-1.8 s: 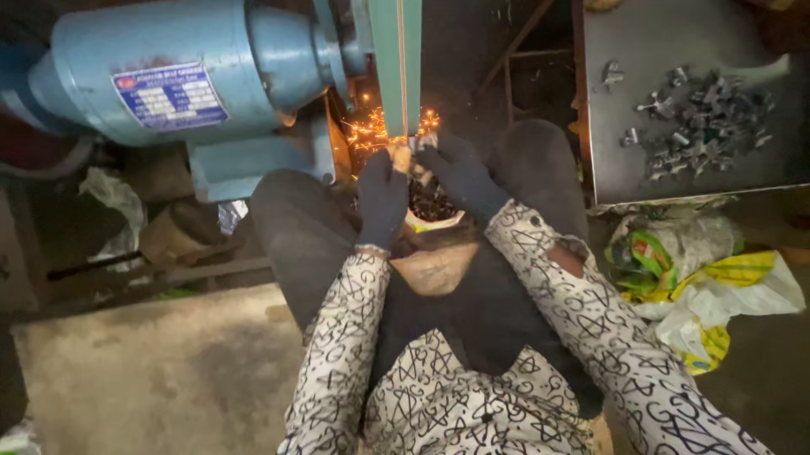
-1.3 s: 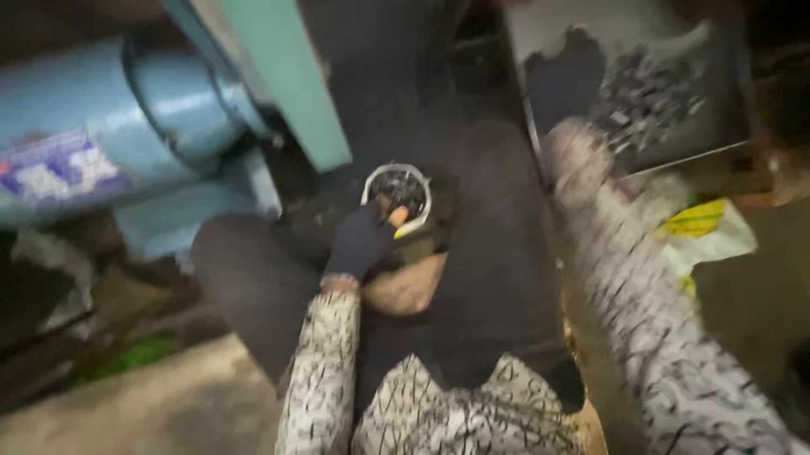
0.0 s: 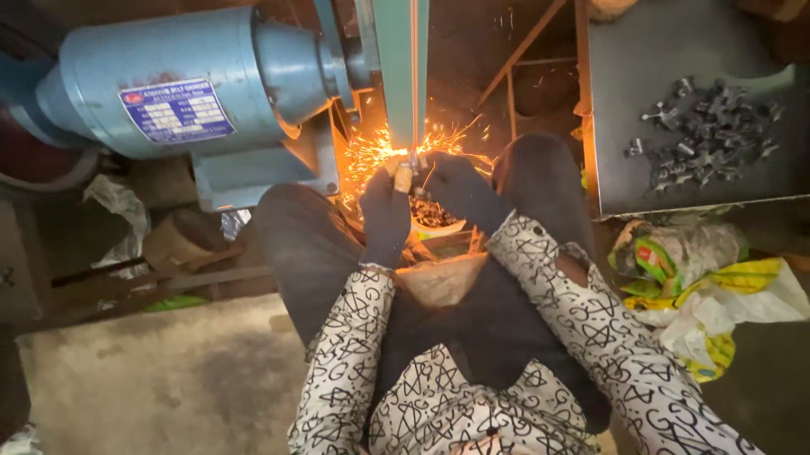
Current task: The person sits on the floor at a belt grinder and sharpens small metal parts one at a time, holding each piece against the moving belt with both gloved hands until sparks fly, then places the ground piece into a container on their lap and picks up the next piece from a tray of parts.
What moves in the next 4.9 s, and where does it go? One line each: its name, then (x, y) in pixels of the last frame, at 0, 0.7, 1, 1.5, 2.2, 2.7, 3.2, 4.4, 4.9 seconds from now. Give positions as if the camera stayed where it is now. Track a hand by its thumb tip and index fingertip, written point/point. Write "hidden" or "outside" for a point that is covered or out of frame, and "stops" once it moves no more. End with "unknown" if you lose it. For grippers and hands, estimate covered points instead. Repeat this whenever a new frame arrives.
small metal part: (415, 163) (421, 163) (416, 151) (436, 157) (427, 154) hidden hidden hidden hidden
small metal part: hidden hidden hidden hidden hidden hidden (431, 185) (427, 153) (415, 156)
left hand: (404, 170)/(409, 162) (416, 169)/(421, 159) (401, 160)/(410, 156) (421, 164)/(420, 154) (408, 164)/(408, 161) (443, 220)/(435, 211) (398, 164)/(411, 156) (418, 172)/(416, 173) (410, 169)/(416, 162)
right hand: (419, 177)/(414, 176) (432, 171)/(429, 171) (422, 156)/(424, 159) (444, 162)/(443, 158) (428, 157)/(422, 159) (653, 106)/(663, 93) (438, 187)/(437, 174) (430, 161)/(423, 156) (425, 171)/(422, 176)

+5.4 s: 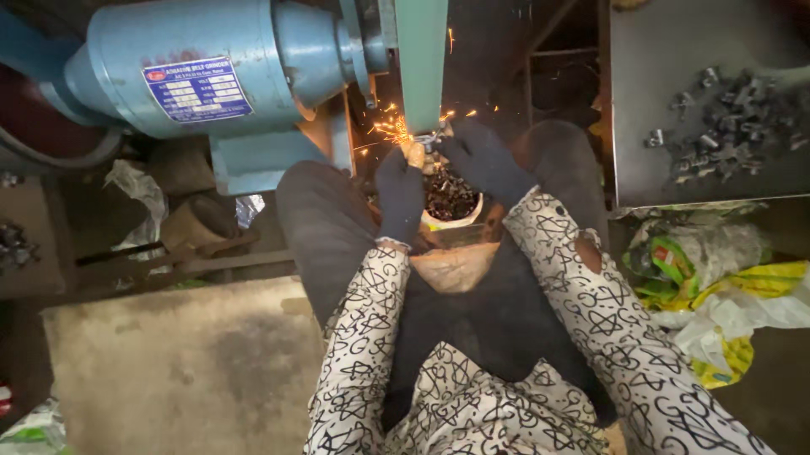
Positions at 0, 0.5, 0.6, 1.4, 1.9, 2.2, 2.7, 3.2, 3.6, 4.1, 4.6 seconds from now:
small metal part: (429, 139) (448, 156) (444, 163) (444, 134) hidden hidden hidden hidden hidden hidden hidden
small metal part: (709, 77) (709, 77) (709, 77) (709, 77) hidden hidden hidden (424, 141) (438, 141) (434, 147) (429, 138)
left hand: (418, 148)/(423, 146) (427, 151)/(441, 151) (429, 159)/(431, 152) (423, 153)/(421, 149) (455, 207)/(446, 194) (445, 168)/(456, 165) (426, 176)/(428, 152) (421, 149)/(415, 143) (434, 154)/(429, 146) (430, 153)/(432, 145) (423, 145)/(430, 150)
right hand: (441, 144)/(446, 143) (467, 157)/(464, 147) (457, 172)/(455, 160) (446, 148)/(434, 145) (693, 66)/(703, 61) (518, 169)/(516, 155) (430, 194)/(420, 190) (429, 156)/(423, 160) (443, 152)/(432, 149) (449, 154)/(444, 145) (440, 141)/(444, 146)

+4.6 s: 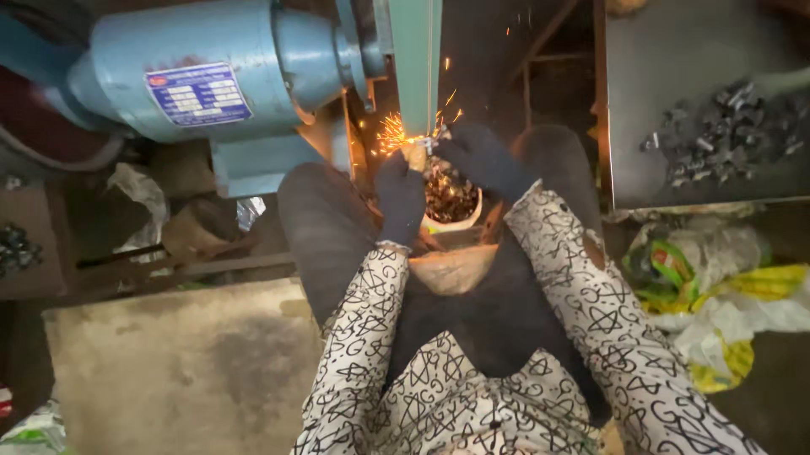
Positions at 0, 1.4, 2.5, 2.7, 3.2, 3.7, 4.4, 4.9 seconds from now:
small metal part: (427, 142) (449, 145) hidden hidden hidden hidden hidden hidden
small metal part: (651, 142) (651, 142) (460, 147) (425, 147) (428, 148) (437, 149) (442, 139) (436, 164)
left hand: (422, 149)/(429, 154) (426, 168)/(428, 167) (416, 164)/(427, 153) (414, 156)/(421, 148) (423, 162)/(425, 151) (432, 160)/(435, 149) (427, 153)/(425, 154) (422, 163)/(420, 146)
right hand: (438, 145)/(442, 150) (472, 160)/(471, 143) (423, 189)/(420, 198) (432, 165)/(421, 165) (439, 165)/(436, 163) (445, 165)/(436, 154) (447, 151)/(446, 156) (445, 171)/(438, 173)

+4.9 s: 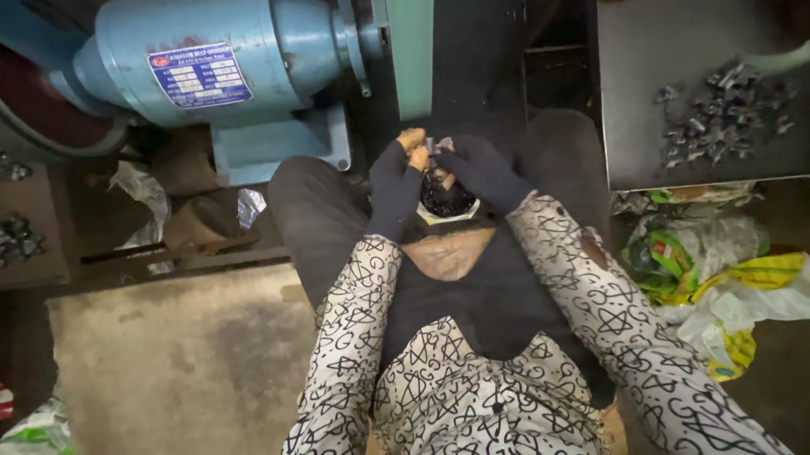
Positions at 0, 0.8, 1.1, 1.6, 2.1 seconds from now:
small metal part: (667, 95) (667, 95) (579, 121) (427, 166) (422, 130)
left hand: (420, 150)/(417, 134) (443, 168)/(439, 163) (463, 182)/(454, 175) (410, 150)/(421, 139) (416, 138)/(419, 136)
right hand: (442, 156)/(435, 159) (541, 115)/(541, 97) (634, 72)/(659, 55) (423, 172)/(416, 178) (424, 144)/(423, 151)

